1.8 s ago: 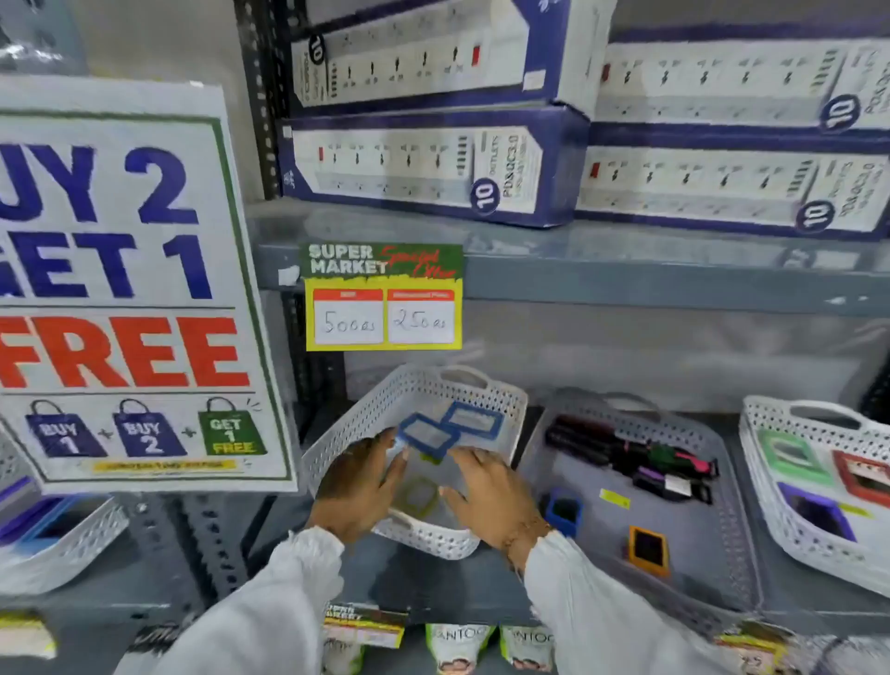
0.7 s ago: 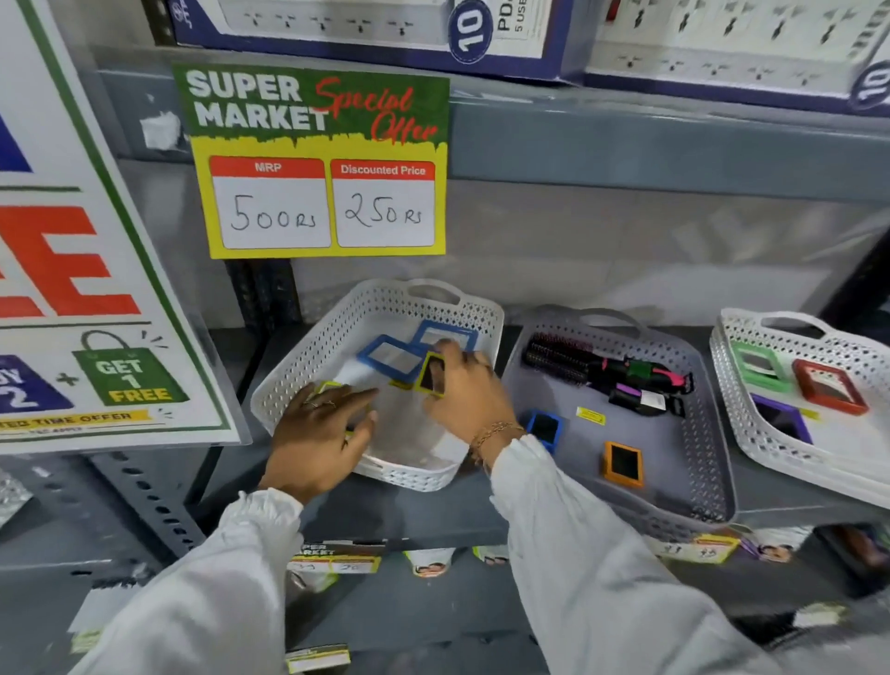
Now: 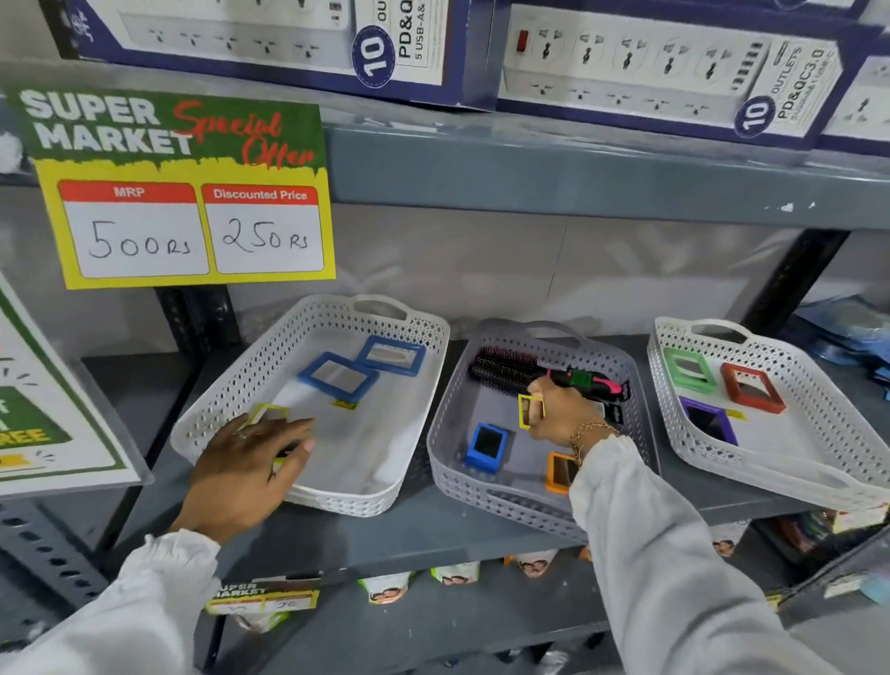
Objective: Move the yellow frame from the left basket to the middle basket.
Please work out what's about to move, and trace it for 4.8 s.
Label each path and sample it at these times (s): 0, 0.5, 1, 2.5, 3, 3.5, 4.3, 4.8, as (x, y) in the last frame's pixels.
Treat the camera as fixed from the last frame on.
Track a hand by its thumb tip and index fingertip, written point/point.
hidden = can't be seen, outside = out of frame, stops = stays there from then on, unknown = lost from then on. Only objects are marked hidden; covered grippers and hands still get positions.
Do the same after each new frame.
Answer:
small yellow frame: hidden (295, 442) (295, 442) (295, 442) (302, 428) (341, 434) (537, 410) (531, 420)
left hand: (310, 435)/(308, 430) (315, 434)/(309, 428) (312, 433)/(309, 423) (316, 439)/(310, 442) (306, 445)/(295, 466) (308, 442)/(301, 459) stops
right hand: (534, 429)/(531, 395) (523, 422)/(533, 403) (528, 419)/(524, 397) (397, 362)/(390, 346) (308, 441)/(320, 444) (360, 446)/(351, 429) (528, 427)/(533, 390) (515, 389)/(517, 359)

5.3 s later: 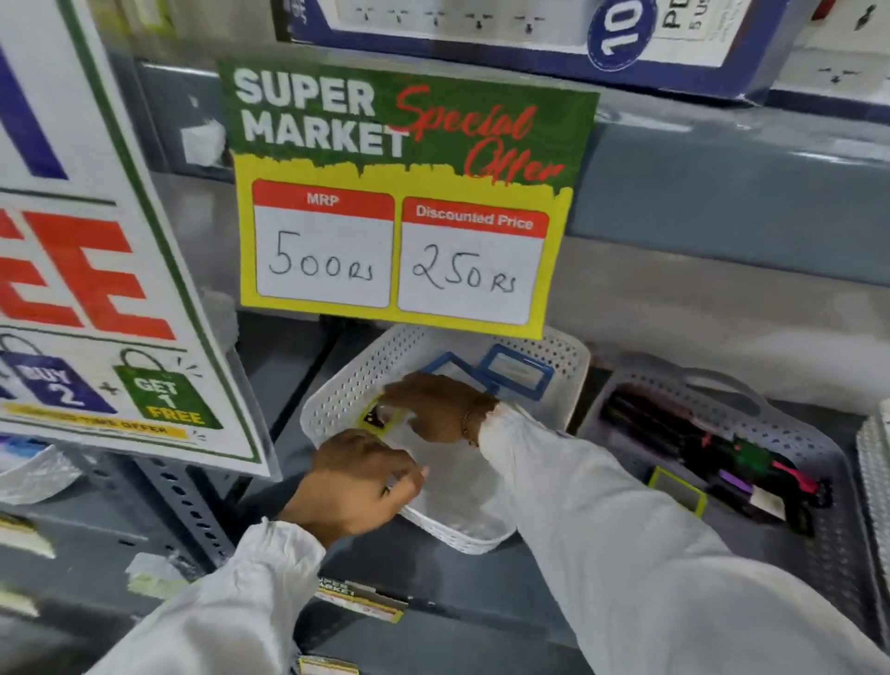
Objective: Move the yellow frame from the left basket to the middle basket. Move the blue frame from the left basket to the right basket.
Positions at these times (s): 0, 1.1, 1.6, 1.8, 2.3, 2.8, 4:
small yellow frame: (381, 415) (588, 378) (667, 479) stops
large blue frame: (456, 373) (456, 373) (456, 373) (456, 373) (456, 373) (452, 379) (698, 396)
left hand: (424, 460)/(405, 479) (425, 469)/(423, 460) (427, 472)/(425, 459) (430, 466)/(426, 457) (429, 468)/(425, 456) (434, 471)/(426, 462) (641, 478)/(629, 434)
right hand: (418, 417)/(383, 395) (582, 397)/(581, 381) (669, 486)/(683, 458) (672, 495)/(689, 462) (603, 389)/(620, 373) (452, 405)/(475, 389) (671, 434)/(733, 407)

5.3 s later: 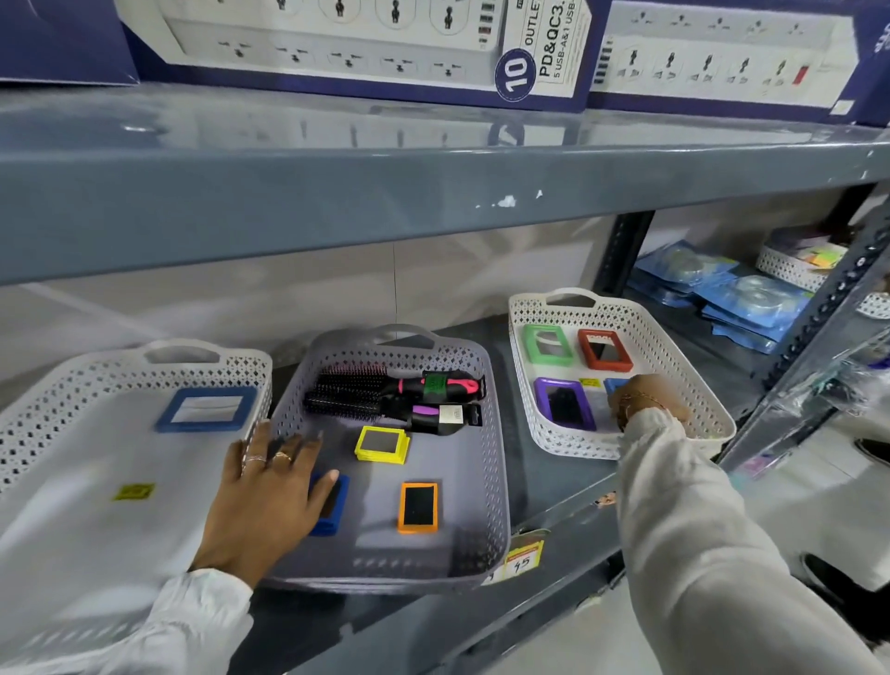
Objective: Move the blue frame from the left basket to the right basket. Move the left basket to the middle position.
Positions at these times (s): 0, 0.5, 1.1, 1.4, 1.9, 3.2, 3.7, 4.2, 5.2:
large blue frame: (207, 409) (207, 409) (207, 409) (207, 409) (193, 410) (616, 355) (614, 382) (612, 406) (615, 402)
white perforated basket: (111, 494) (111, 494) (111, 494) (111, 494) (111, 494) (111, 494) (111, 494) (111, 494) (128, 484)
left hand: (332, 458)/(297, 458) (322, 477)/(301, 459) (314, 458)/(298, 417) (257, 517)/(237, 455) (262, 514)/(229, 454) (526, 462)/(515, 415) (519, 460)/(512, 412) (519, 461)/(512, 415) outside

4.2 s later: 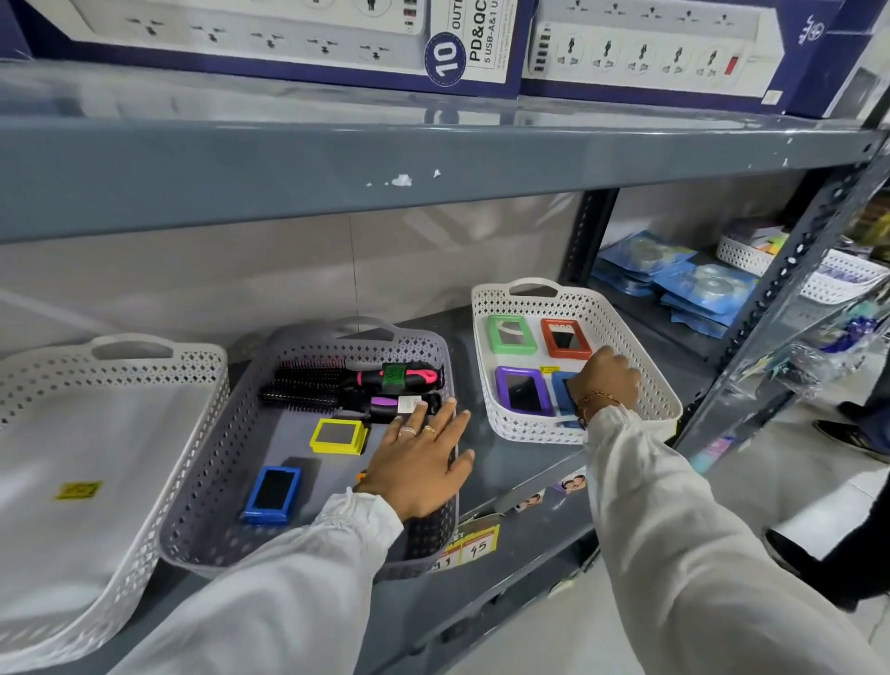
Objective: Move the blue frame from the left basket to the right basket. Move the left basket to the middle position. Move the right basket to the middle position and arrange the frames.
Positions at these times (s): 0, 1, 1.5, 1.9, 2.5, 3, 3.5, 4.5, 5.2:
white perforated basket: (72, 490) (95, 476) (85, 493) (75, 498) outside stops
gray perforated basket: (323, 445) (323, 445) (323, 445) (323, 445) (335, 449) (344, 421) (345, 420) (313, 431) (313, 431)
white perforated basket: (567, 363) (567, 363) (567, 363) (567, 363) (567, 363) (567, 363) (567, 363) (553, 363) (540, 352)
left hand: (471, 447)/(466, 402) outside outside outside (253, 554)/(260, 535) (305, 526)/(311, 511) (324, 530)/(329, 516) (522, 425)/(522, 407) (549, 416)/(539, 416)
right hand: (591, 377)/(605, 364) outside (34, 665)/(20, 657) outside (355, 544)/(334, 546) (407, 488)/(380, 509) (408, 487)/(395, 506) (585, 436)/(557, 420) (593, 400)/(572, 397)

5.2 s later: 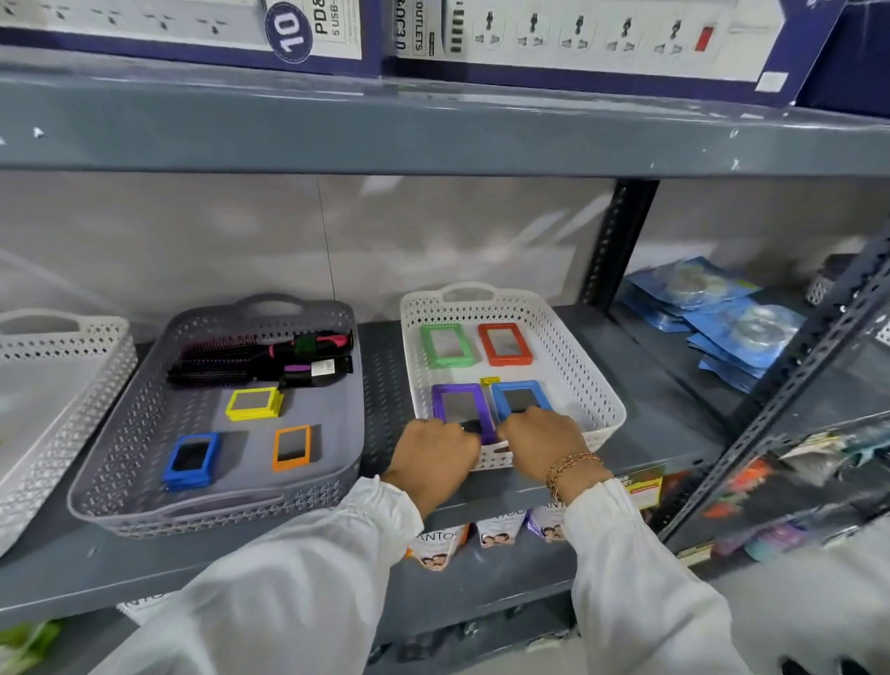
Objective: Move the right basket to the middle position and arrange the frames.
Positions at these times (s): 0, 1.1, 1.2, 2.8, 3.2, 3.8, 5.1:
left hand: (461, 448)/(456, 445) (448, 377)/(440, 352) (448, 376)/(438, 355) (440, 375)/(438, 359) (426, 366)/(427, 349) (428, 367)/(425, 353) (175, 421)/(184, 398)
right hand: (523, 440)/(507, 432) (498, 382)/(521, 381) (496, 390)/(520, 387) (491, 377)/(538, 346) (430, 414)/(474, 387) (431, 414)/(474, 375) (292, 465)/(277, 412)

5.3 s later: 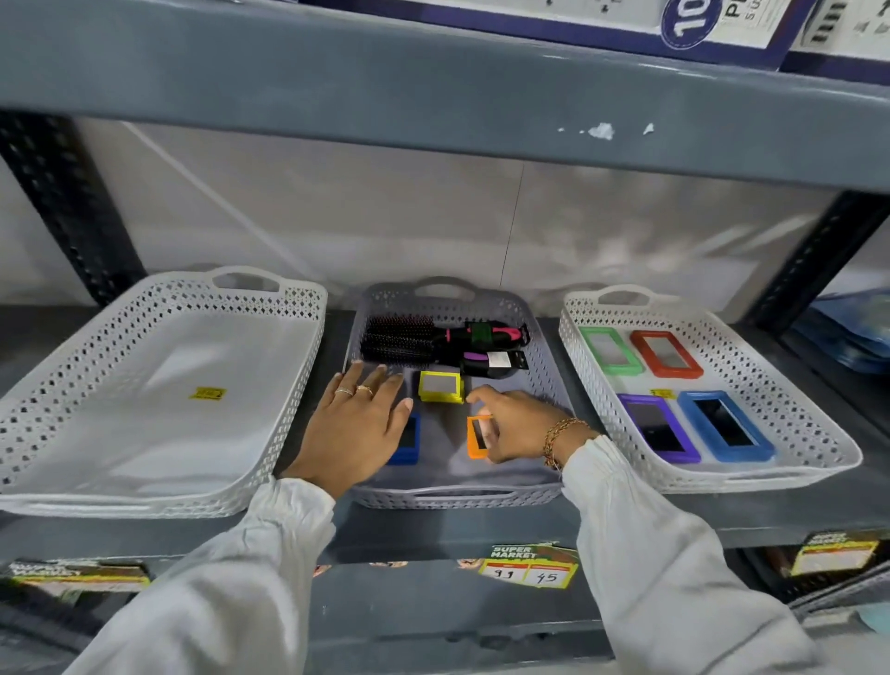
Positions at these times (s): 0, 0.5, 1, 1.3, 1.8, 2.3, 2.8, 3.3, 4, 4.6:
left hand: (407, 401)/(396, 373) (409, 402)/(400, 372) (411, 403)/(394, 385) stops
right hand: (489, 459)/(468, 398) (468, 443)/(505, 392) (466, 438)/(505, 387) (466, 438)/(508, 388) (443, 394)/(441, 365) (454, 388)/(442, 358) (448, 394)/(438, 352) (445, 396)/(435, 348) (447, 406)/(437, 350) (447, 396)/(434, 348)

